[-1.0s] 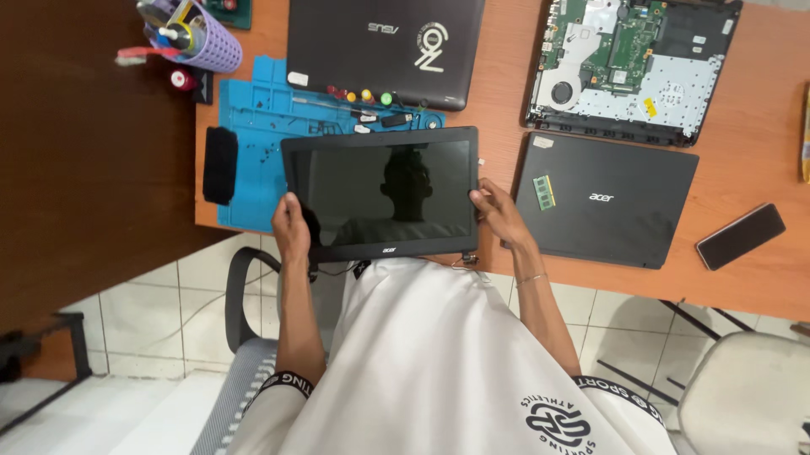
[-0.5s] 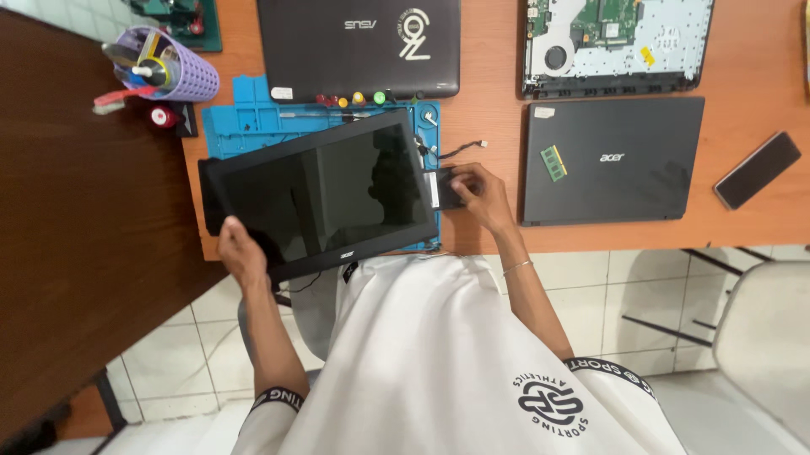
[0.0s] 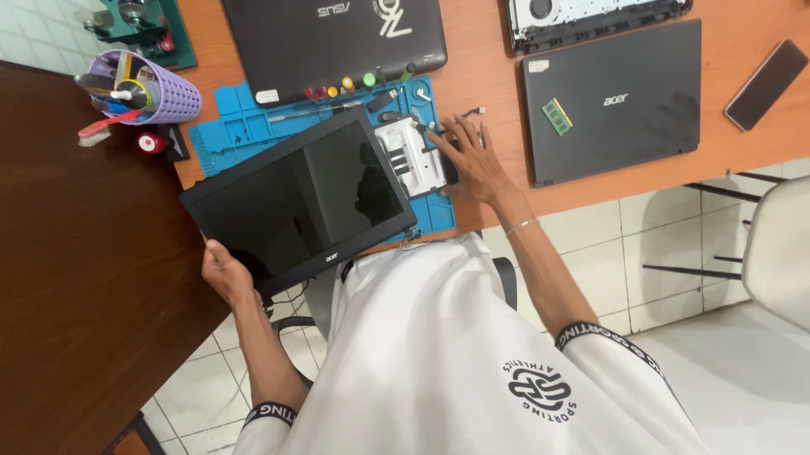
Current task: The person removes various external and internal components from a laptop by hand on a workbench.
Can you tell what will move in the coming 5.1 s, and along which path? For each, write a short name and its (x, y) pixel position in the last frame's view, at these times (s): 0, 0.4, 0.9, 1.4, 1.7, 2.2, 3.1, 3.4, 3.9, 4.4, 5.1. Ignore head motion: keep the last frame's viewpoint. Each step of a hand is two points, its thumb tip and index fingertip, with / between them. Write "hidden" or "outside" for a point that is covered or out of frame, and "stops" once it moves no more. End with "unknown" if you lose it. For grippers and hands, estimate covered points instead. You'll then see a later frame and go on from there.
Acer laptop screen assembly: (301, 202) (306, 204) (323, 195) (338, 191) (367, 181) (447, 181) (482, 148) (476, 146) (451, 154) (445, 157) (374, 165)
silver and black laptop cover panel with battery: (414, 157) (417, 154) (431, 149) (446, 149) (482, 135) (559, 135) (629, 100) (643, 85) stops
left hand: (209, 241)/(229, 236) (215, 236)/(238, 251) (231, 218)/(249, 237) (242, 205)/(262, 222) (269, 185)/(284, 202) (352, 170)/(359, 181) (397, 162)/(396, 164) (387, 164)/(389, 174) (361, 178)/(372, 196) (346, 174)/(353, 182) (289, 181)/(286, 178)
right hand: (447, 196)/(430, 132) (446, 196)/(436, 134) (449, 194)/(444, 145) (452, 176)/(458, 156) (488, 156)/(495, 151) (574, 155)/(576, 153) (673, 106)/(682, 95) (650, 102)/(675, 81) (575, 113)/(592, 102) (524, 133)/(524, 111) (456, 144)/(454, 126)

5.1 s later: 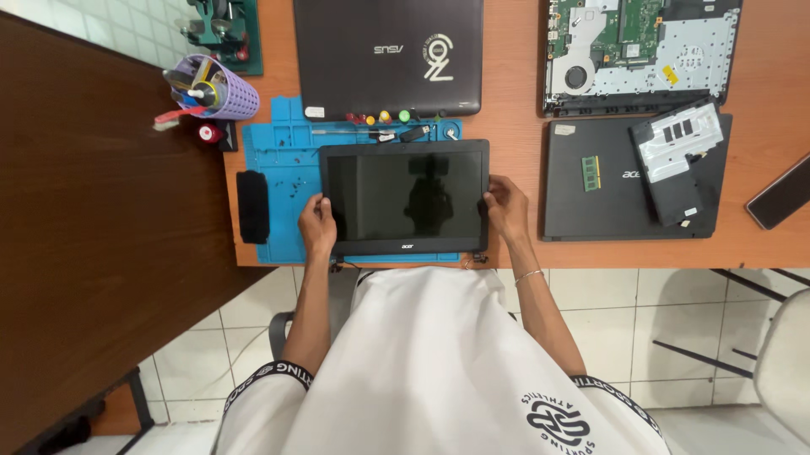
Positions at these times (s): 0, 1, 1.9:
Acer laptop screen assembly: (405, 198) (389, 183) (431, 192)
silver and black laptop cover panel with battery: (676, 161) (676, 161) (661, 182)
left hand: (324, 197)/(322, 193) (323, 181)/(315, 186) (547, 132)/(552, 123)
right hand: (486, 193)/(487, 176) (474, 184)/(481, 168) (644, 170)/(670, 143)

